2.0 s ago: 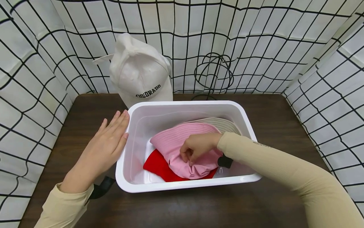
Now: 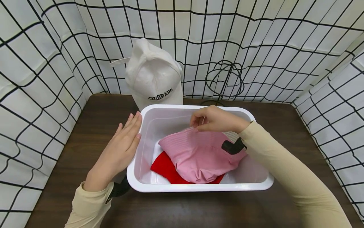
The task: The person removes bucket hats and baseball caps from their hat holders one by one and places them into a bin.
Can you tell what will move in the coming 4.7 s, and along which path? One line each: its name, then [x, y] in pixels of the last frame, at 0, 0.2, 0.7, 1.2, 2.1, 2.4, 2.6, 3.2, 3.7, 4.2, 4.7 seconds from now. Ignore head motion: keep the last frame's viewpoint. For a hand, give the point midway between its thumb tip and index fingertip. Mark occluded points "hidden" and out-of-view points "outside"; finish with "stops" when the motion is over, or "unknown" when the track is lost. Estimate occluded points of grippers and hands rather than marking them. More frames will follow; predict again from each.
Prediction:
right hand: [187, 129] [186, 123] [183, 113] [180, 95] [175, 81] [171, 76] [169, 74] [169, 71] [166, 72] [165, 77] [166, 76]

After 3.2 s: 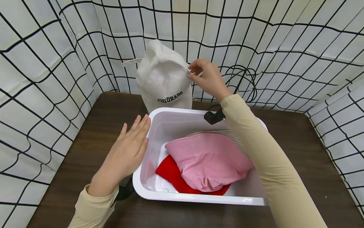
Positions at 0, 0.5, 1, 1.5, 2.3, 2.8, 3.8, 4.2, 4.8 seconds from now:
cream Colorado baseball cap: [165, 78] [164, 78] [164, 79] [165, 79] [168, 75] [175, 72] [186, 71] [194, 71] [204, 65]
right hand: [181, 74] [178, 74] [176, 79] [177, 78] [185, 65] [192, 56] [199, 52] [206, 51] [218, 43]

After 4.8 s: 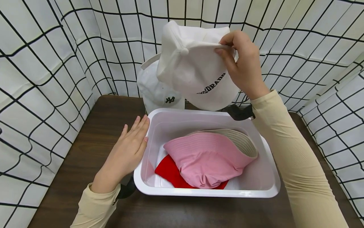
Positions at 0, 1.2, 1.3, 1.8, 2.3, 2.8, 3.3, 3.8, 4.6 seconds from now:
cream Colorado baseball cap: [199, 67] [206, 118] [208, 124] [208, 151] [205, 158] [195, 159] stops
right hand: [212, 47] [230, 88] [230, 95] [214, 120] [193, 131] [178, 135] [178, 135] [177, 140] [177, 145]

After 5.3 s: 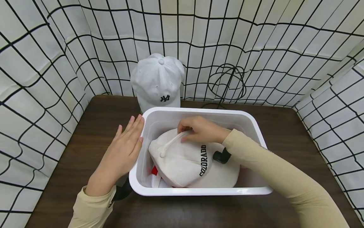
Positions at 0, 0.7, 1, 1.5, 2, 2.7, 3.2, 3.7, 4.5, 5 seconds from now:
right hand: [174, 138] [175, 134] [175, 131] [175, 128] [174, 120] [175, 104] [175, 94] [176, 87] [172, 83] [170, 74]

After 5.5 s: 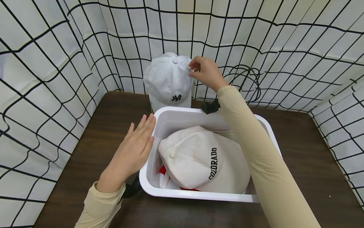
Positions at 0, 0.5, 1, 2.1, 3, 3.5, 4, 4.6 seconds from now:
right hand: [182, 71] [179, 73] [178, 71] [178, 68] [169, 59] [169, 52] [166, 48] [175, 46]

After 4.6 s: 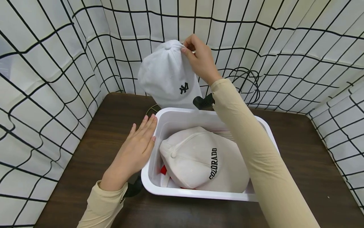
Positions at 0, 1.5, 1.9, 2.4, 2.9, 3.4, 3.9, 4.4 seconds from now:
white NY baseball cap: [172, 75] [201, 66] [216, 72] [216, 120] [212, 150] [201, 150] [196, 155] hidden
right hand: [176, 49] [219, 32] [241, 28] [246, 74] [221, 108] [192, 114] [177, 131] unknown

